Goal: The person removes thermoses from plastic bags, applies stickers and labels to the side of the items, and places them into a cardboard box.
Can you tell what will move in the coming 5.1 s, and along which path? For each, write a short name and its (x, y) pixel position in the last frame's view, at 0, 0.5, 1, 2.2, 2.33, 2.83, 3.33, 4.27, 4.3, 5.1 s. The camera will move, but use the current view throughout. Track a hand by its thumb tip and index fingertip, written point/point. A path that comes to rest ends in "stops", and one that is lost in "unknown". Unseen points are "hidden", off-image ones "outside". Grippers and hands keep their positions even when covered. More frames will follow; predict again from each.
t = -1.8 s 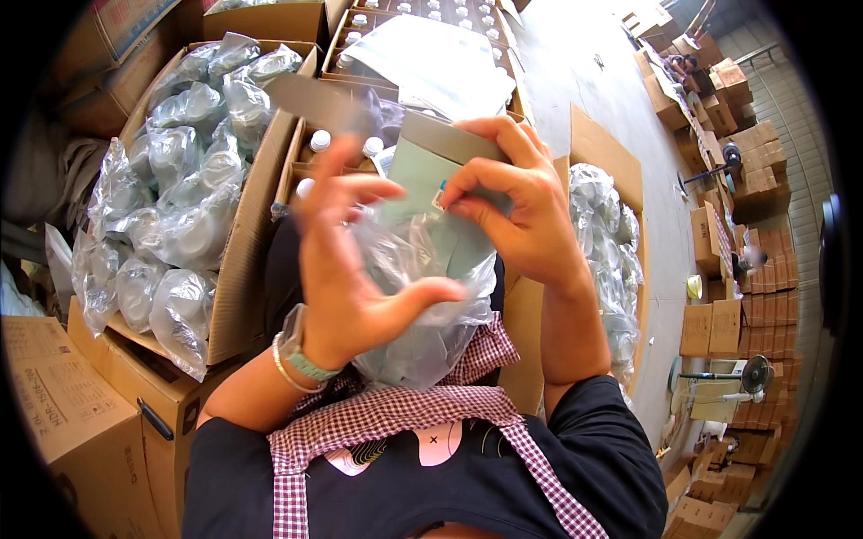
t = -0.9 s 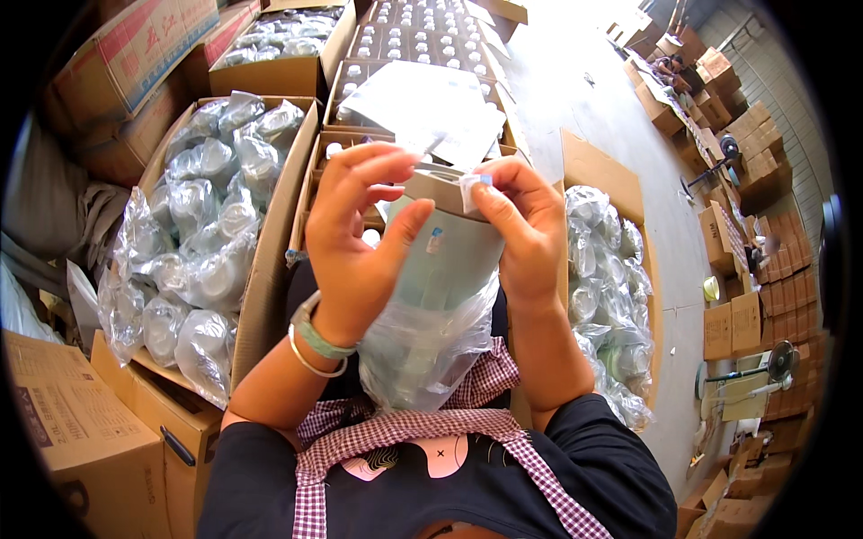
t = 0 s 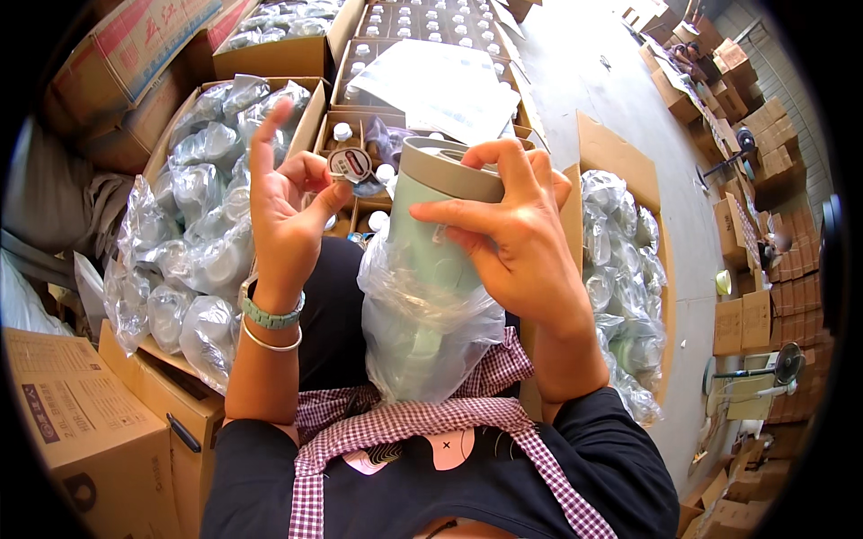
blue-green thermos with gray lid: (434, 263) (430, 265) (432, 270) (455, 262) (465, 260) (480, 257) (479, 243) (453, 193) stops
clear plastic bag: (425, 323) (427, 322) (429, 326) (447, 319) (452, 317) (458, 323) (509, 295) (503, 266) stops
small blue and white sticker: (338, 178) (347, 196) (341, 195) hidden hidden hidden hidden hidden hidden hidden
oblong black sticker with round logo: (351, 164) (334, 201) (317, 214) (301, 238) (304, 236) (316, 235) stops
sheet of barcode labels: (415, 187) (415, 187) (415, 187) (415, 187) (415, 187) (415, 187) (415, 187) (499, 183) (495, 186) (514, 187)
left hand: (351, 178)/(319, 116) (367, 206)/(357, 162) (360, 205)/(340, 157) (301, 240)/(300, 218) (297, 237)/(292, 207) (321, 316)/(319, 291) (363, 118)/(401, 118) (463, 179)/(438, 151) (463, 191)/(441, 151) (463, 191)/(472, 185)
right hand: (467, 235)/(427, 209) (457, 224)/(443, 222) (457, 230)/(447, 227) (495, 212)/(506, 169) (502, 217)/(512, 175) (505, 228)/(514, 191) (481, 253)/(480, 236) (482, 217)/(479, 203) (474, 221)/(474, 206) (478, 191)/(483, 175)

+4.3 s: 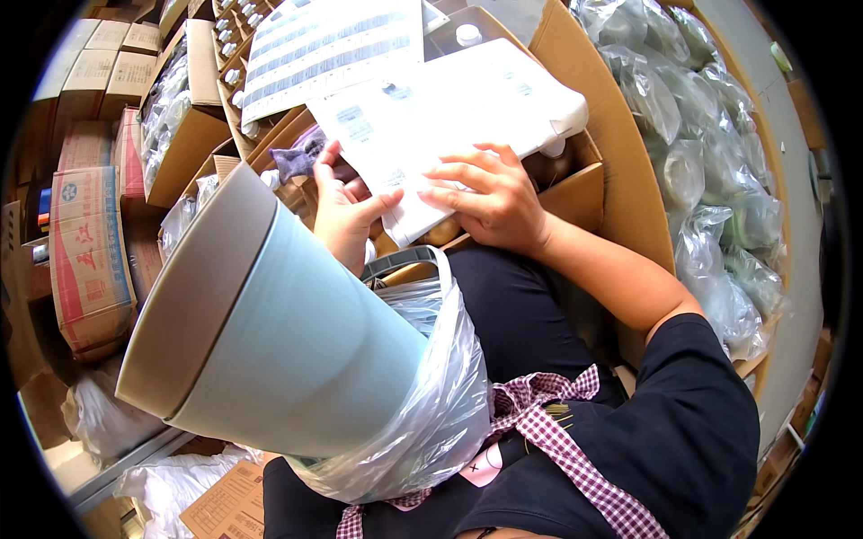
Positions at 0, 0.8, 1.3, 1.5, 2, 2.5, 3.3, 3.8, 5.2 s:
blue-green thermos with gray lid: (303, 344) (303, 344) (303, 344) (303, 344) (291, 342) (361, 387) (374, 359) stops
clear plastic bag: (425, 418) (425, 418) (425, 418) (425, 418) (367, 446) (408, 452) (421, 431) stops
sheet of barcode labels: (445, 128) (467, 118) (451, 121) (447, 121) (500, 167) stops
gray and white barcode label: hidden (397, 169) (393, 183) (395, 173) (473, 136) (277, 456) (269, 446) (262, 447) (271, 450)
left hand: (398, 184)/(347, 141) (398, 184)/(407, 162) (356, 156)/(383, 154) (352, 155)/(370, 142) (144, 268)/(165, 210) (161, 285)/(237, 243) (186, 255)/(249, 228) (189, 250)/(254, 213) (187, 252)/(251, 212)
right hand: (445, 206)/(429, 191) (414, 176)/(401, 151) (399, 183)/(397, 170) (402, 180)/(398, 170) (469, 125)/(454, 100) (263, 437)/(69, 323) (277, 405)/(106, 392) (281, 383)/(100, 436) (295, 383)/(108, 448)

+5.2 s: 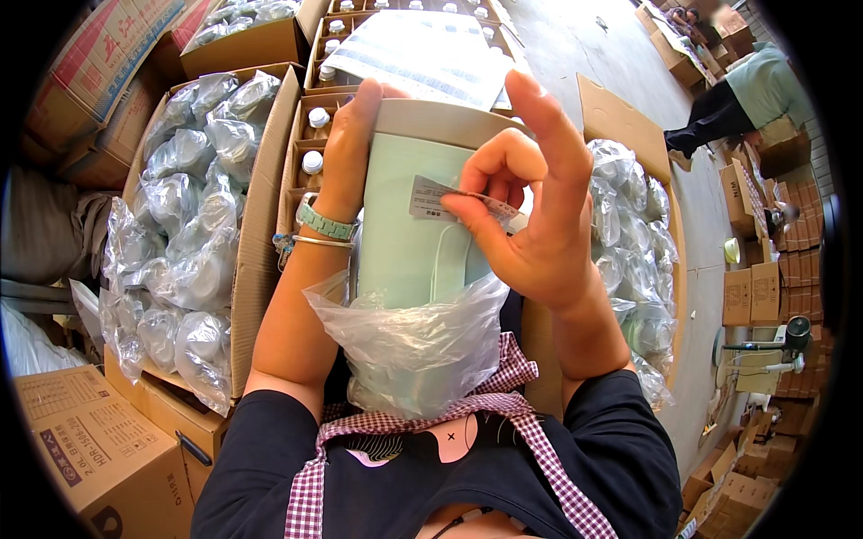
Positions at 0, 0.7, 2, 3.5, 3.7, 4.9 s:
blue-green thermos with gray lid: (426, 253) (429, 250) (434, 276) (652, 333) (630, 322) (664, 384)
clear plastic bag: (415, 344) (428, 328) (429, 346) (658, 338) (637, 327) (667, 384)
gray and white barcode label: (461, 203) (441, 194) (439, 216) hidden hidden hidden
left hand: (360, 83)/(414, 108) (441, 163)/(439, 101) (213, 217)/(392, 97) (571, 262)/(580, 244) (603, 295)/(621, 279) (434, 213)/(430, 211)
right hand: (452, 195)/(518, 66) (425, 176)/(463, 115) (471, 272)/(472, 260) (684, 397)/(699, 381) (664, 396)/(682, 380) (683, 369)/(685, 354)

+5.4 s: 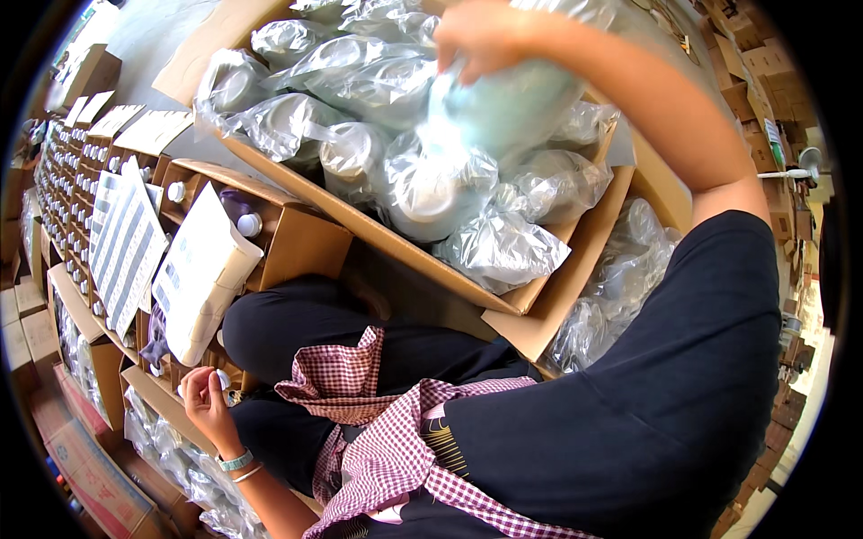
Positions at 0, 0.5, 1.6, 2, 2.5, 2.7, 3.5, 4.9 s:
blue-green thermos with gray lid: (506, 101) (492, 117) (481, 130) stops
clear plastic bag: (506, 101) (492, 110) (481, 130) stops
light green thermos with gray handle: (583, 124) (583, 124) (583, 124) (583, 124) (583, 124) (583, 124) (576, 123) (258, 344)
clear plastic bag: (583, 124) (583, 124) (583, 124) (583, 124) (583, 124) (583, 124) (576, 123) (240, 336)
left hand: (212, 374)/(211, 372) (223, 349)/(226, 349) (209, 356)/(212, 356) (192, 357)/(194, 352) (157, 350)/(157, 341) (178, 356)/(179, 347) (199, 360)/(199, 354) (194, 402)/(154, 347)
right hand: (466, 75)/(443, 65) (427, 162)/(429, 160) (521, 170)/(535, 151) (510, 175)/(531, 140) (554, 397)/(572, 381) (560, 372)/(570, 358) (575, 148)/(569, 144) (378, 353)/(355, 294)

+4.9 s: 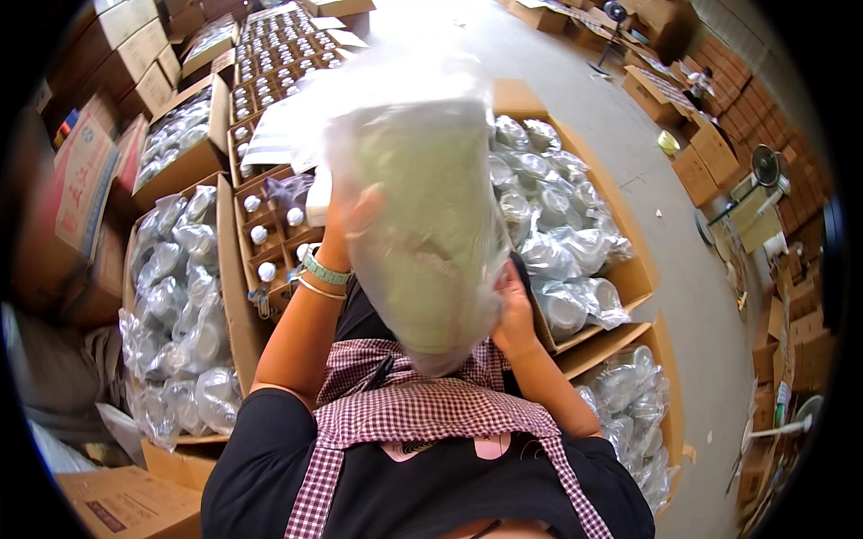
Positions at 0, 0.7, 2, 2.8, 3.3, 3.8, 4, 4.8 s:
light green thermos with gray handle: (425, 229) (455, 256) (466, 228) (483, 232) (511, 268) (517, 273) (515, 267) (515, 261)
clear plastic bag: (422, 216) (436, 326) (453, 297) (456, 307) (439, 305) (443, 322) stops
oblong black sticker with round logo: hidden (468, 212) (468, 205) (308, 300) (305, 292) (301, 285) stops
small blue and white sticker: hidden hidden hidden hidden (502, 204) (490, 205) (484, 203) (475, 199)
left hand: (386, 198)/(371, 165) (424, 327)/(411, 277) (472, 194)/(486, 187) (309, 304)/(304, 300) (346, 228)/(334, 193) (484, 220)/(476, 207) (470, 215)/(464, 209) (476, 195)/(464, 199)
right hand: (489, 284)/(497, 251) (484, 309)/(492, 308) (486, 209)/(508, 146) (569, 174)/(538, 154) (587, 179)/(548, 165) (572, 168)/(546, 167) (563, 162)/(532, 159) (559, 160)/(536, 175)

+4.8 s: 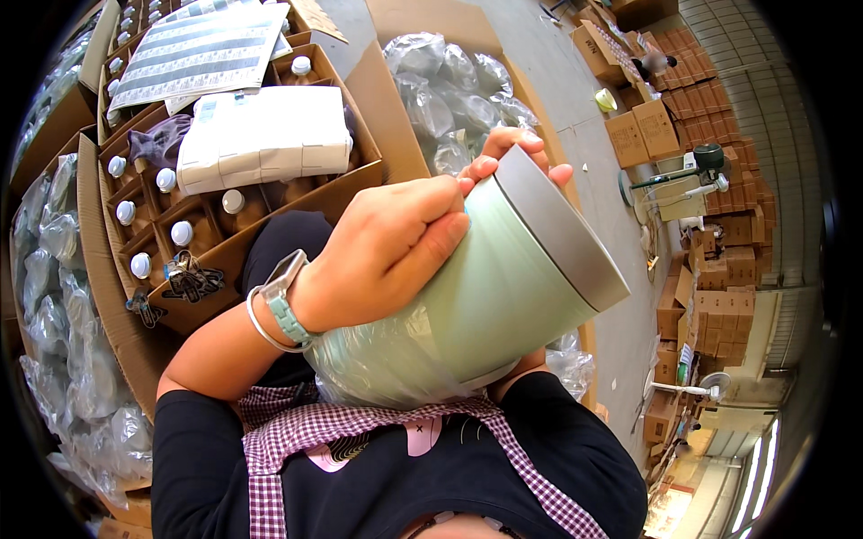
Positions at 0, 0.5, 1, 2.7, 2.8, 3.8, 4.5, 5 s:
light green thermos with gray handle: (479, 286) (477, 287) (469, 287) (416, 176) stops
clear plastic bag: (378, 357) (377, 360) (382, 328) (363, 293) stops
sheet of barcode labels: (264, 137) (264, 137) (264, 137) (254, 131) (254, 130) (252, 140) (251, 143) (302, 134)
small blue and white sticker: (464, 238) (454, 229) (248, 149) hidden hidden hidden hidden hidden
gray and white barcode label: hidden hidden hidden (326, 113) (326, 112) (329, 118) (321, 129) (535, 63)
left hand: (465, 228)/(439, 226) (457, 237)/(423, 228) (231, 142)/(243, 162) (332, 127)/(326, 95) (329, 126)/(324, 94) (328, 131)/(312, 130) (323, 139)/(316, 136) (289, 87)/(304, 81)
right hand: (577, 172)/(541, 185) (582, 178)/(541, 186) (581, 176)/(554, 175) (339, 116)/(338, 99) (339, 115)/(338, 99) (327, 119)/(323, 108) (330, 124)/(325, 120) (543, 74)/(550, 60)

